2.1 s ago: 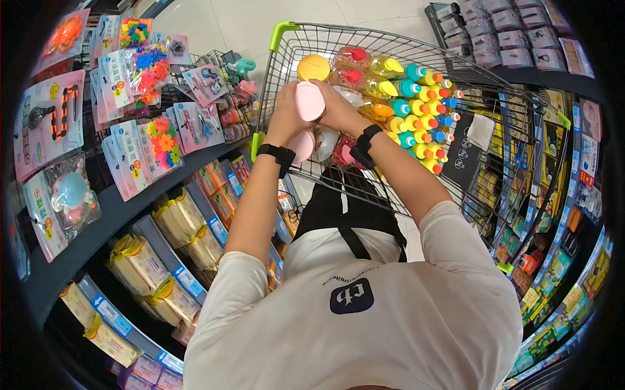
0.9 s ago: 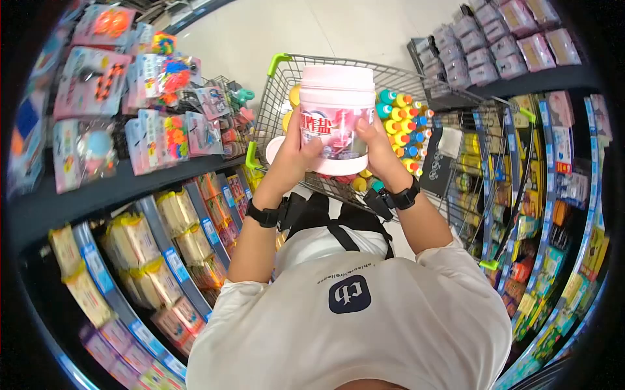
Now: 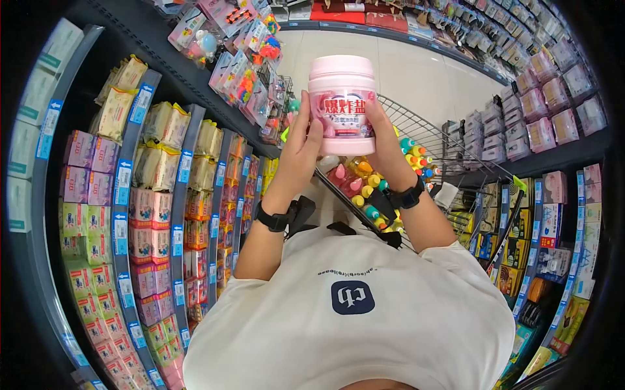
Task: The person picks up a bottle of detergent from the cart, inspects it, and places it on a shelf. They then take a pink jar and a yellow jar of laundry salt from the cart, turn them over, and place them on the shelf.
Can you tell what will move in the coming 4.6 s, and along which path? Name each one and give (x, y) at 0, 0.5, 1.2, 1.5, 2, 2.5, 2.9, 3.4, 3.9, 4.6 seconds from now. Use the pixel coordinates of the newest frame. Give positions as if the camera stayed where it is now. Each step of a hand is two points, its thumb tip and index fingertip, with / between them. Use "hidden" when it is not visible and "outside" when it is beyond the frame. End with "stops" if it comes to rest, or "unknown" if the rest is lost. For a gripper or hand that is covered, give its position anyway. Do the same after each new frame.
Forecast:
pink laundry salt jar: (343, 105) (312, 95) (261, 101) (247, 106) (248, 103) (224, 112) (231, 114) (219, 109) (202, 121) (221, 120)
left hand: (325, 125)/(301, 94) (281, 121)/(270, 85) (270, 124)/(240, 90) (215, 131)/(243, 106) (226, 126)/(229, 98) (207, 135)/(227, 103) (200, 143)/(218, 112) (208, 134)/(200, 105) (186, 140)/(208, 108) (179, 138)/(215, 111)
right hand: (369, 100)/(350, 92) (351, 87)/(321, 82) (288, 105)/(298, 71) (263, 129)/(264, 91) (246, 136)/(274, 76) (248, 128)/(273, 72) (255, 118)/(239, 100) (230, 144)/(255, 76) (228, 153)/(249, 82) (241, 147)/(250, 92)

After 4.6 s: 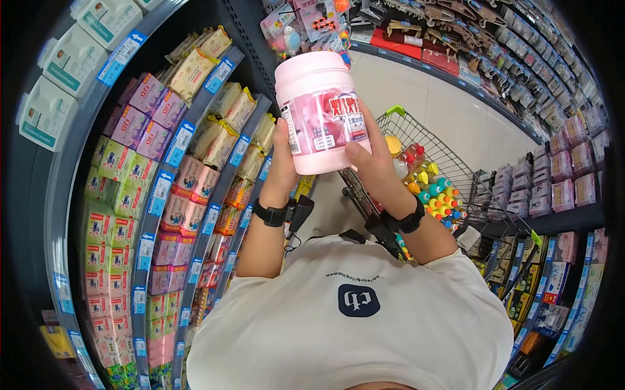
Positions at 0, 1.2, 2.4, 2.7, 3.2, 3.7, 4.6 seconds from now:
pink laundry salt jar: (322, 114) (293, 147) (149, 284) (142, 283) (132, 275) (138, 300) hidden
left hand: (276, 116)/(309, 104) (294, 168)/(235, 139) (159, 328)/(122, 310) (153, 327)/(125, 310) (142, 317)/(114, 302) (169, 339)/(124, 327) unknown
right hand: (347, 142)/(353, 98) (315, 152)/(304, 127) (147, 323)/(127, 278) (137, 313)/(118, 280) (124, 297)/(111, 266) (166, 349)/(107, 299) unknown

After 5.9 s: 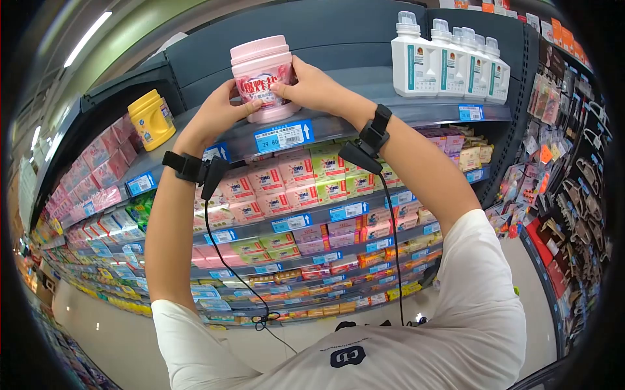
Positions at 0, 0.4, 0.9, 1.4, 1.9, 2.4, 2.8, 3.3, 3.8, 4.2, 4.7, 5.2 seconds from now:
pink laundry salt jar: (266, 80) (314, 70) (359, 64) (365, 65) stops
pink laundry salt jar: (474, 303) (474, 303) (474, 303) (474, 303) (474, 303) (474, 303) (474, 303) (474, 303) (474, 307) (472, 305) (508, 294) (528, 299)
left hand: (263, 101)/(254, 84) (319, 91)/(303, 77) (373, 84)/(351, 68) (372, 84)/(346, 65) (360, 261)/(361, 257) (370, 304)/(371, 301) (446, 317)/(445, 316) (473, 306)/(478, 296) (465, 310)/(481, 298) (473, 309)/(474, 300) (513, 279)/(505, 285) (525, 297)/(522, 289)
right hand: (272, 88)/(288, 71) (327, 72)/(336, 63) (380, 77)/(393, 58) (386, 79)/(397, 58) (401, 227)/(399, 220) (449, 315)/(450, 310) (468, 352)/(471, 349) (469, 337)/(477, 333) (466, 312)/(480, 307) (466, 308)/(480, 302) (497, 301)/(513, 299) (542, 304)/(534, 302)

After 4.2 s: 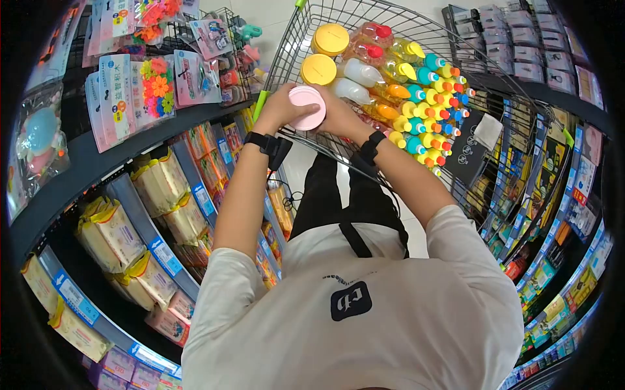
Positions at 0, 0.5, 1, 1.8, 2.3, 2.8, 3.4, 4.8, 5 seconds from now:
pink laundry salt jar: (306, 107) (327, 84) (430, 149) (444, 319) (305, 386) outside outside outside outside
left hand: (316, 108)/(297, 86) (286, 71)/(292, 68) (416, 203)/(351, 82) (407, 331)/(349, 300) outside/(286, 373) outside outside outside outside/(247, 387)
right hand: (308, 128)/(307, 86) (330, 128)/(349, 51) (520, 125)/(453, 84) (448, 362)/(515, 273) outside/(315, 363) outside outside outside outside

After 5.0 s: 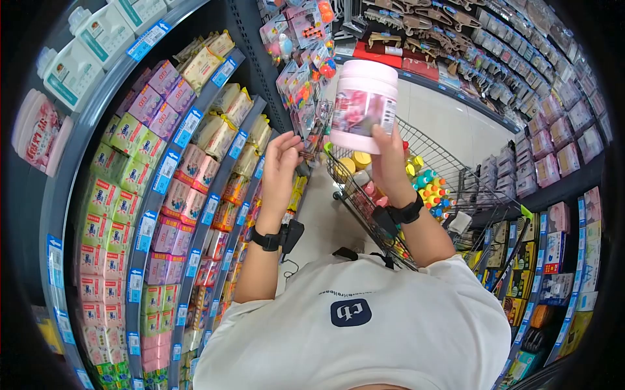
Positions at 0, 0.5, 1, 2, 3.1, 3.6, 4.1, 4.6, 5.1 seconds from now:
pink laundry salt jar: (41, 132) (41, 132) (41, 132) (41, 132) (41, 132) (41, 132) (41, 132) (38, 135) (29, 167)
pink laundry salt jar: (364, 106) (281, 151) (207, 183) (202, 165) hidden hidden hidden hidden hidden
left hand: (292, 147)/(289, 132) (248, 174)/(275, 146) (198, 198)/(200, 176) (181, 193)/(185, 170) unknown
right hand: (376, 126)/(366, 112) (302, 168)/(305, 125) (235, 185)/(228, 144) (223, 153)/(207, 135) unknown

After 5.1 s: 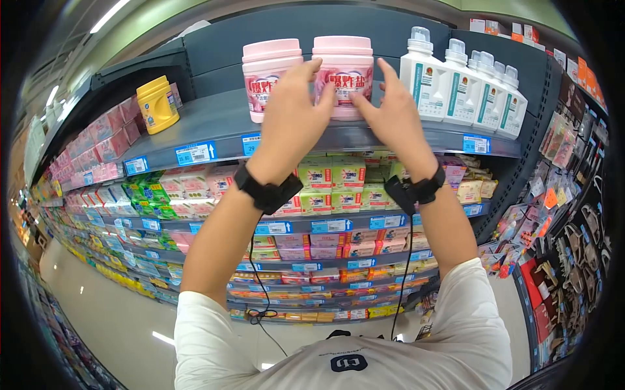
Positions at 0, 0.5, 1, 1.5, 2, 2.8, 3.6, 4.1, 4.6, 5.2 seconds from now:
pink laundry salt jar: (270, 78) (278, 81) (283, 81) (284, 78) (284, 78) (284, 78) hidden hidden hidden hidden
wire shopping cart with green corners: (486, 347) (486, 347) (486, 347) (486, 347) (486, 347) (486, 347) (500, 380) (486, 386) (470, 384) outside
left hand: (334, 89)/(313, 64) (293, 95)/(261, 76) (288, 91)/(257, 77) (282, 267)/(281, 264) (298, 340)/(298, 343) (385, 341)/(383, 342) (442, 334)/(441, 336) (450, 334)/(450, 333) (447, 338)/(444, 337) (439, 344)/(435, 344)
right hand: (355, 93)/(382, 60) (346, 99)/(375, 68) (348, 100)/(375, 70) (373, 242)/(368, 237) (397, 344)/(398, 340) outside outside outside (433, 377)/(435, 378) (455, 355)/(458, 356)

